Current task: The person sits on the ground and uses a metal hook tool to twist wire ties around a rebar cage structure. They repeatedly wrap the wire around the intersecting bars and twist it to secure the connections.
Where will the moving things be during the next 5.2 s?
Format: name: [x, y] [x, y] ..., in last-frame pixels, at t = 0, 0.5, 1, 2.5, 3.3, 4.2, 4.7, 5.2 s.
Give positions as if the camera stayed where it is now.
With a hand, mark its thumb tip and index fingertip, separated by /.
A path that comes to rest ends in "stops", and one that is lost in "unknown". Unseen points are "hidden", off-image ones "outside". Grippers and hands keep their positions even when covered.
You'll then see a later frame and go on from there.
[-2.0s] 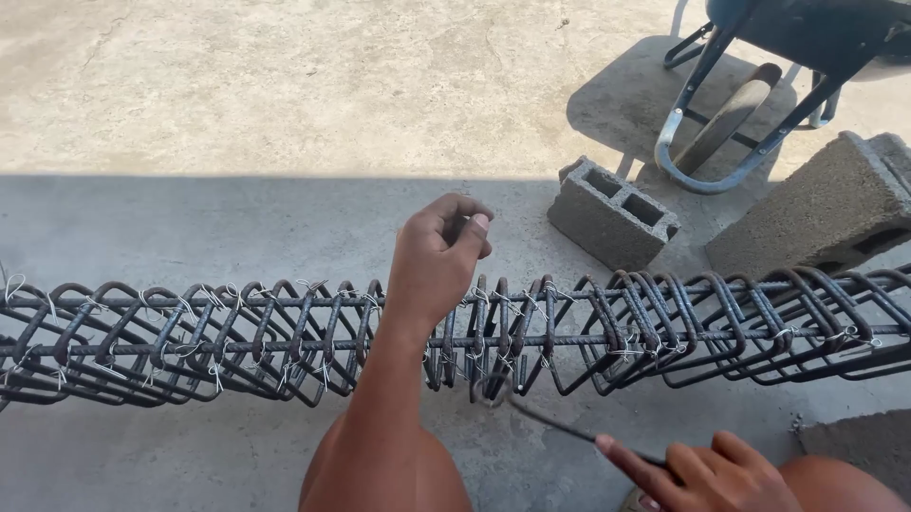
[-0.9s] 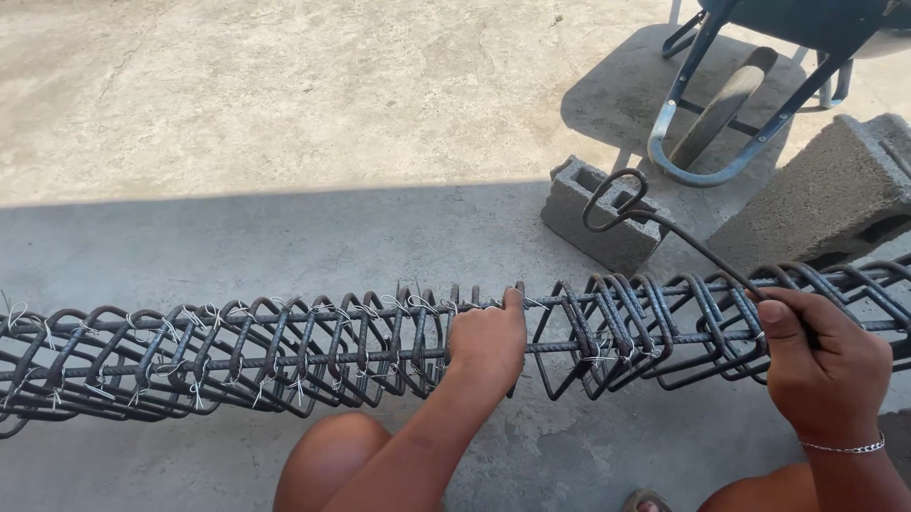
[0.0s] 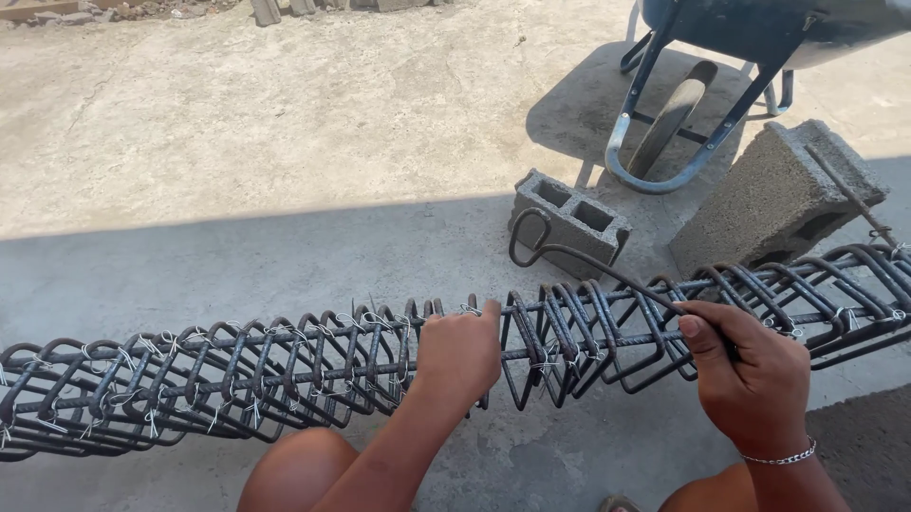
metal hook tool with looped handle: [615, 274] [602, 306] [619, 298] [626, 302] [656, 272] [574, 272] [529, 285] [539, 399]
thin silver tie wire: hidden hidden hidden hidden [492, 288] [502, 277] [511, 279] [343, 245]
square rebar stirrup: [481, 356] [519, 355] [523, 358] [524, 360] [510, 358] hidden hidden hidden
left hand: [481, 338]/[483, 309] [546, 379]/[530, 309] [536, 380]/[530, 320] [540, 314]/[523, 326] [467, 259]/[483, 289] [478, 267]/[502, 282] [515, 297]/[508, 265] [350, 243]/[367, 229]
right hand: [682, 322]/[684, 306] [661, 337]/[654, 315] [679, 335]/[676, 317] [688, 340]/[687, 323] [651, 325]/[638, 318] [524, 340]/[534, 274] [525, 336]/[525, 286] [574, 395]/[583, 369]

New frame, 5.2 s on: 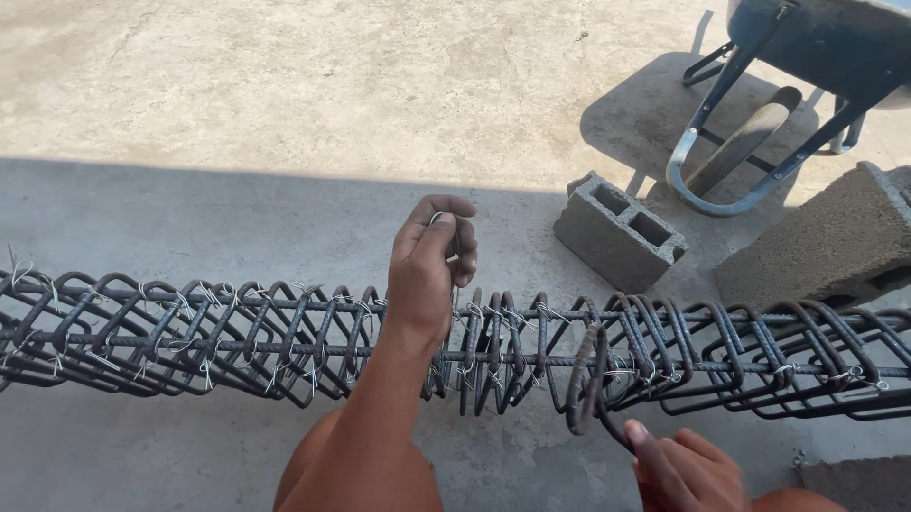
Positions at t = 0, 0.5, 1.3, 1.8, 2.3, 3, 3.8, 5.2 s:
metal hook tool with looped handle: [605, 417] [591, 389] [558, 411] [528, 453] outside [525, 490] [542, 471] [570, 448]
thin silver tie wire: [444, 228] [430, 240] [442, 245] [435, 240] [416, 244] [442, 246] hidden hidden
left hand: [452, 227]/[472, 215] [432, 229]/[451, 224] [435, 234]/[456, 225] [431, 232]/[450, 223] [420, 237]/[436, 225] [471, 247]/[491, 239] [509, 318]/[510, 315] [507, 386]/[521, 323]
right hand: [649, 420]/[654, 393] [607, 451]/[585, 405] [586, 484]/[575, 434] [580, 505]/[572, 466] [590, 481]/[587, 482] [611, 498]/[610, 493] [592, 507]/[597, 511] [622, 492]/[626, 508]

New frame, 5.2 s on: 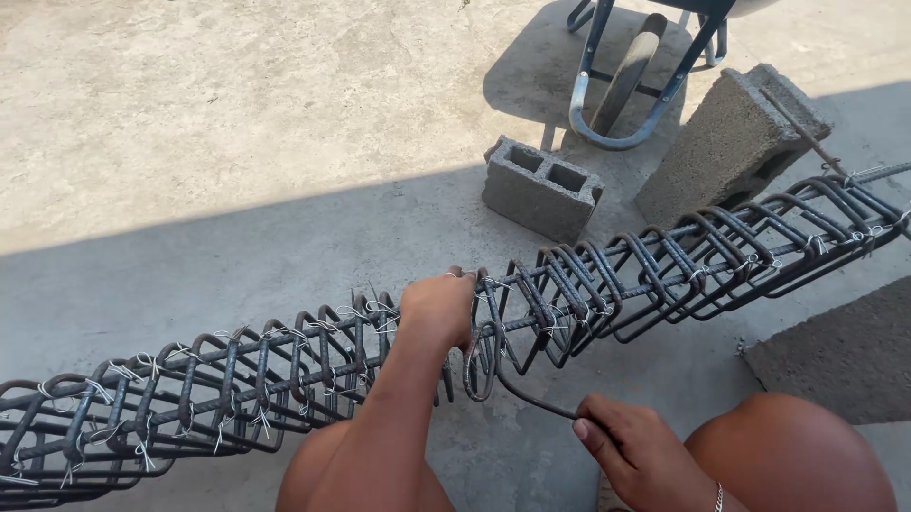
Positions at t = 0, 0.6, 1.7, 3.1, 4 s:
metal hook tool with looped handle: [530, 400] [559, 415] [562, 444] [497, 366] [491, 359]
left hand: [461, 360]/[461, 297] [495, 365]/[492, 250] [511, 352]/[497, 243] [483, 341]/[485, 342] [470, 328]/[483, 317]
right hand: [582, 425]/[590, 438] [602, 425]/[616, 424] [602, 444]/[607, 431] [654, 249]/[654, 245] [634, 250]/[633, 237]

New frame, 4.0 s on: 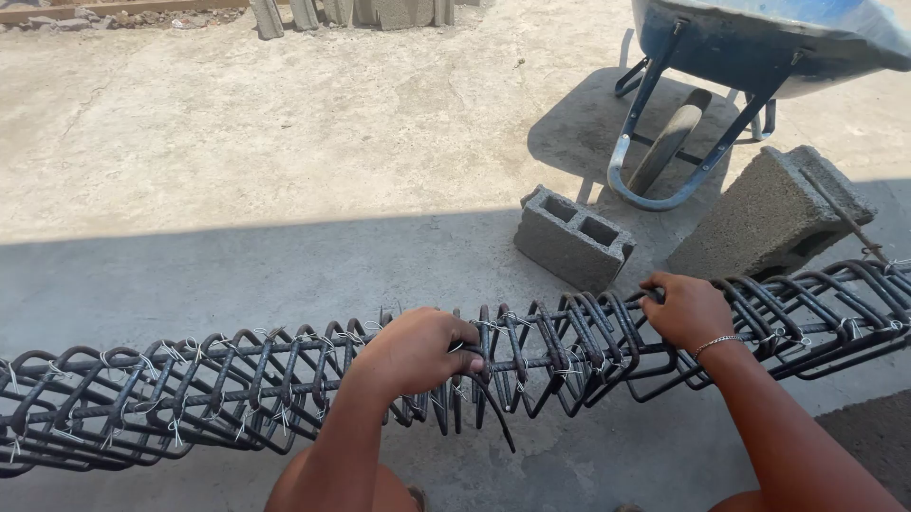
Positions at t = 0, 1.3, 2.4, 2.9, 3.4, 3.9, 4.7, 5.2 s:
metal hook tool with looped handle: [488, 394] [484, 393] [486, 400] [489, 407] [486, 407] [495, 419] [488, 409] [486, 403]
thin silver tie wire: [458, 346] [470, 358] [473, 367] [480, 376] [478, 376] [500, 388] [480, 382] [476, 379]
square rebar stirrup: [655, 346] [653, 368] [644, 349] [622, 358] [641, 314] [618, 327] [625, 333] [649, 336]
left hand: [471, 361]/[485, 351] [485, 376]/[481, 369] [486, 392]/[480, 381] [491, 400]/[482, 390] [489, 402]/[479, 390] [501, 409]/[494, 395] [492, 405]/[484, 396] [489, 397]/[478, 387]
right hand: [646, 302]/[646, 289] [615, 272]/[616, 257] [661, 280]/[668, 269] [607, 303]/[593, 283] [667, 300]/[664, 272] [704, 334]/[700, 323] [640, 323]/[623, 292] [662, 296]/[666, 267]

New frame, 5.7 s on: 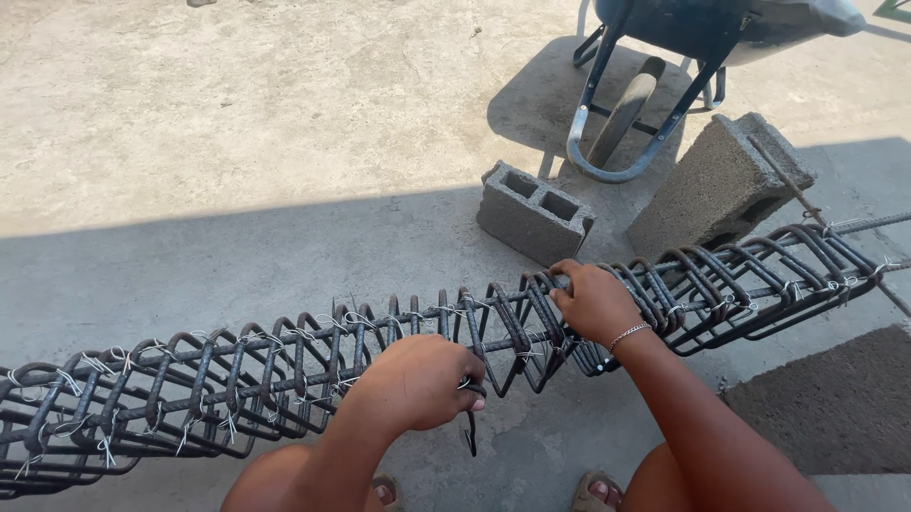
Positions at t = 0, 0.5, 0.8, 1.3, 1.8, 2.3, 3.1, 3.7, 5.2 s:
metal hook tool with looped handle: [470, 410] [470, 415] [466, 402] [562, 404] [544, 368] [542, 355] [547, 348] [555, 358] [602, 325]
thin silver tie wire: [465, 383] [465, 387] [458, 377] [523, 361] [481, 330] [514, 307] [496, 314] [497, 321] [543, 307]
square rebar stirrup: [591, 324] [584, 306] [584, 325] [576, 321] hidden hidden hidden hidden hidden
left hand: [475, 406]/[470, 394] [473, 414]/[468, 396] [468, 400]/[463, 386] [543, 377]/[546, 363] [455, 269]/[505, 275] [471, 281]/[517, 276] [500, 339]/[509, 285] [513, 341]/[513, 310] [521, 328]/[536, 343]
right hand: [556, 294]/[556, 274] [569, 297]/[578, 272] [582, 300]/[588, 279] [527, 418]/[511, 414] [516, 359]/[519, 350] [525, 338]/[514, 323] [530, 355]/[515, 331] [533, 362]/[519, 336] [578, 314]/[563, 279]

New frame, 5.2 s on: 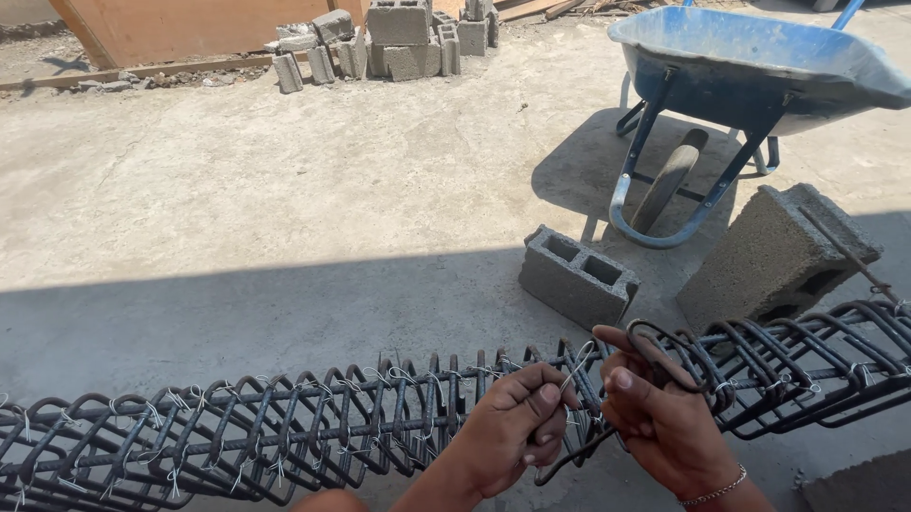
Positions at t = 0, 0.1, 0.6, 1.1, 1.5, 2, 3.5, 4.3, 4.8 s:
metal hook tool with looped handle: [641, 384] [639, 372] [660, 375] [600, 449] [656, 416] [603, 433] [615, 413] [644, 423] [634, 495]
thin silver tie wire: [578, 364] [606, 375] [621, 383] [568, 428] [499, 371] [510, 334] [508, 344] [525, 352] [579, 416]
square rebar stirrup: hidden hidden [531, 398] [531, 398] [531, 398] [531, 398] [520, 359] [538, 409] hidden
left hand: [555, 384]/[571, 400] [575, 396]/[588, 410] [592, 419]/[611, 445] [565, 446]/[576, 478] [486, 385]/[491, 412] [488, 347]/[511, 366] [508, 360]/[514, 354] [531, 359]/[539, 355] [561, 406]/[565, 406]
right hand: [615, 372]/[599, 335] [602, 389]/[591, 352] [613, 388]/[612, 361] [573, 436]/[563, 409] [606, 410]/[593, 358] [550, 376]/[541, 365] [552, 372]/[553, 357] [609, 419]/[589, 401] [587, 442]/[583, 459]

